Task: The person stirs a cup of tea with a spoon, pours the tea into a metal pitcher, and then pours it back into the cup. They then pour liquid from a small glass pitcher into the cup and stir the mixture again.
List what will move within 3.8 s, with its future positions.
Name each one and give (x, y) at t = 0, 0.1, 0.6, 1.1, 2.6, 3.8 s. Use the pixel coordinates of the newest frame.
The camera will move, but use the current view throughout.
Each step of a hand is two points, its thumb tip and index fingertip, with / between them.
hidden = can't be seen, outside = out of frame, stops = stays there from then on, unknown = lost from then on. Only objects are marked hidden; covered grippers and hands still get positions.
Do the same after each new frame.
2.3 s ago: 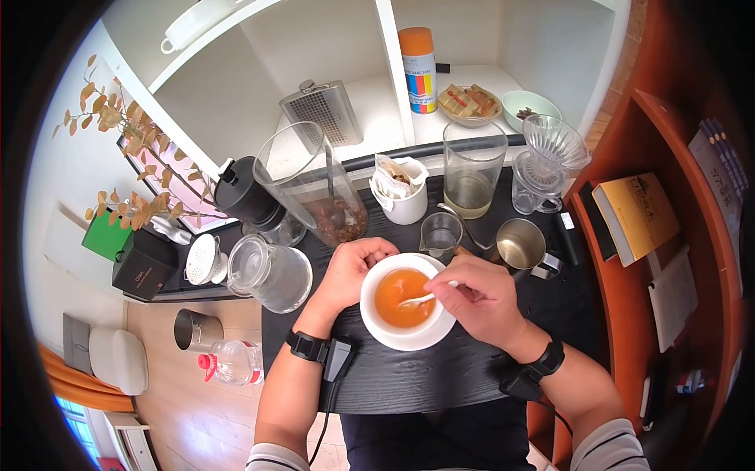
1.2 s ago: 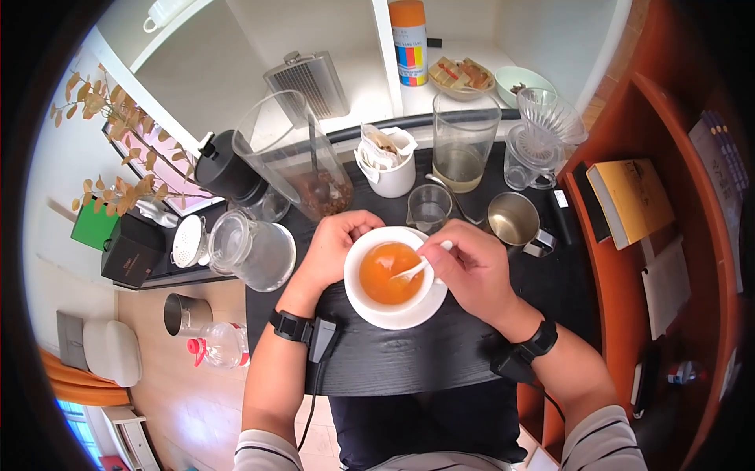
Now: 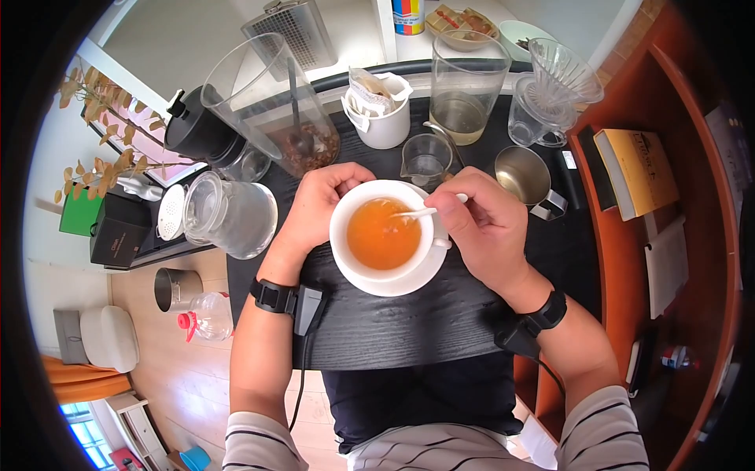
right hand: (429, 202)/(429, 196) (427, 211)/(422, 204) (430, 206)/(425, 200) (428, 211)/(425, 201) (423, 220)/(424, 208) (426, 218)/(429, 209)

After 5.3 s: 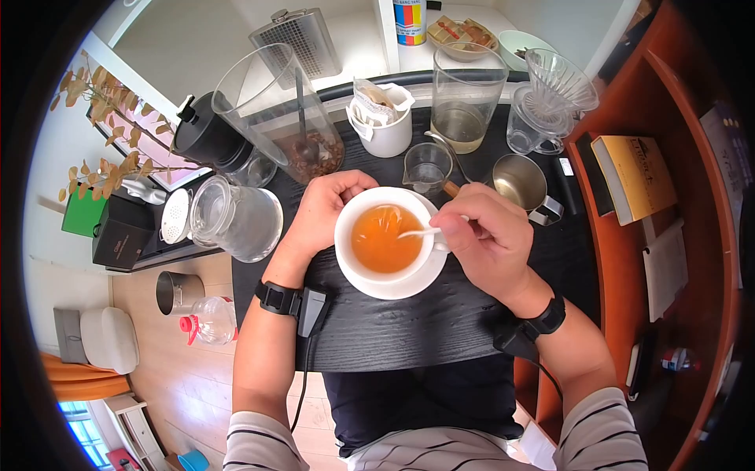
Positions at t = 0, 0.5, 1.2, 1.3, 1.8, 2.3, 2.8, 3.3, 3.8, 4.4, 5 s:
small white spoon: (425, 232) (421, 218) (406, 243) (398, 227) (400, 233) (398, 231) (401, 223) (404, 226) (408, 217) (422, 221) (408, 239)
right hand: (427, 229)/(432, 216) (429, 218)/(435, 209) (417, 237)/(419, 227) (416, 231)/(419, 221) (414, 234)/(416, 225) (414, 238)/(416, 227) (415, 232)/(419, 221) (417, 233)/(419, 220) (422, 223)/(422, 210) (426, 220)/(431, 210) (417, 237)/(419, 225)

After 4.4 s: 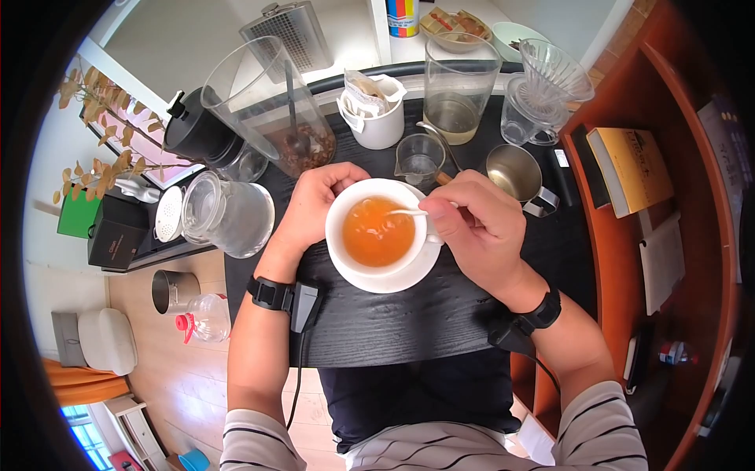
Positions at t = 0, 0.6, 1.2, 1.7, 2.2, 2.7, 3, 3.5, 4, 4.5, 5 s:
small white spoon: (414, 212) (400, 231) (390, 222) (395, 219) (392, 213) (395, 208) (390, 225) (393, 229) (388, 224) (385, 226) (392, 217)
right hand: (418, 211)/(423, 201) (409, 229)/(411, 216) (405, 230)/(407, 217) (407, 225)/(411, 212) (409, 224)/(410, 210) (409, 222)/(414, 210) (403, 234)/(407, 220) (405, 233)/(409, 220) (402, 234)/(406, 220) (400, 235)/(404, 221) (406, 225)/(408, 212)

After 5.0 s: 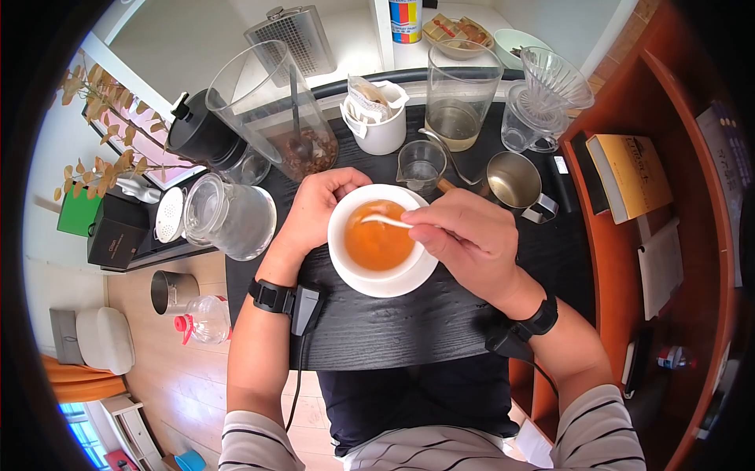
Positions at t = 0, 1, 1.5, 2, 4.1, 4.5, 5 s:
small white spoon: (394, 223) (392, 225) (394, 232) (393, 240) (390, 235) (402, 239) (405, 238)

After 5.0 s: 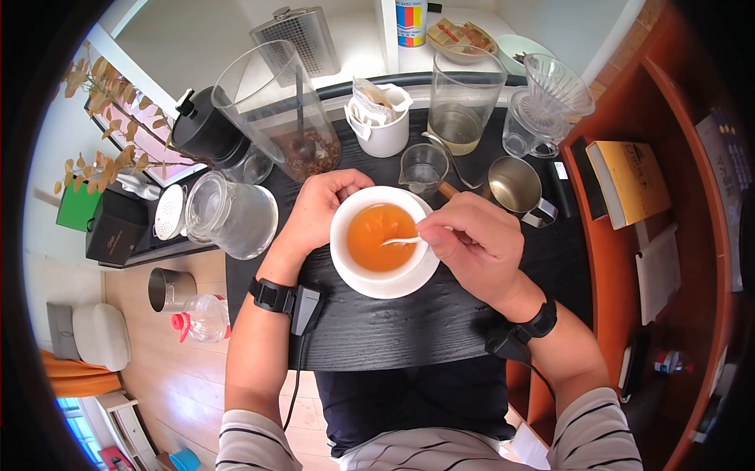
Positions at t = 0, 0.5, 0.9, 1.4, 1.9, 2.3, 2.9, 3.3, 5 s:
small white spoon: (408, 240) (414, 230) (403, 236) (405, 233) (404, 235) (405, 234) (406, 234) (407, 230) (400, 220)
right hand: (417, 233)/(424, 222) (421, 212)/(425, 205) (417, 214)/(422, 210) (419, 211)/(421, 206) (419, 210)/(418, 201) (420, 210)/(419, 198) (420, 210)/(420, 198) (419, 207)/(422, 193) (460, 190)/(439, 198)

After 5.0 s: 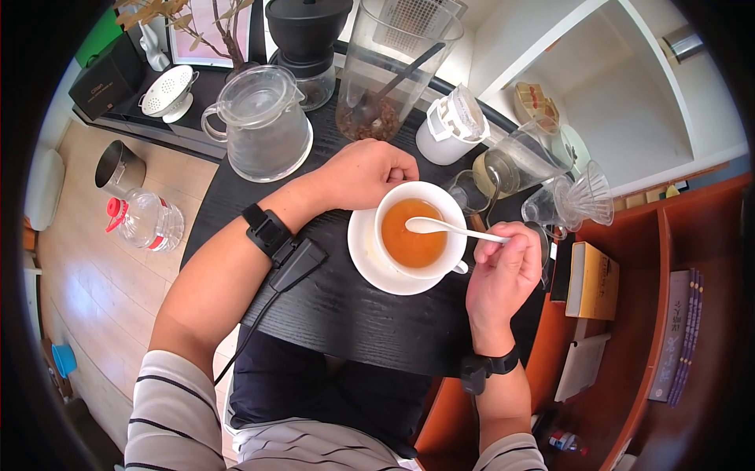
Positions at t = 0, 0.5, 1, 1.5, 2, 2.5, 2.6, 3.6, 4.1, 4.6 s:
small white spoon: (453, 230) (453, 233) (455, 235) (472, 233) (481, 240) (467, 244) (469, 248) (482, 245) (466, 238) (482, 238)
right hand: (521, 234)/(495, 230) (496, 221)/(477, 219) (492, 224)/(481, 219) (499, 224)/(489, 220) (510, 229)/(494, 230) (495, 226)/(477, 227) (500, 232)/(484, 231) (510, 237)/(494, 234) (492, 225)/(478, 232) (510, 235)/(488, 230)

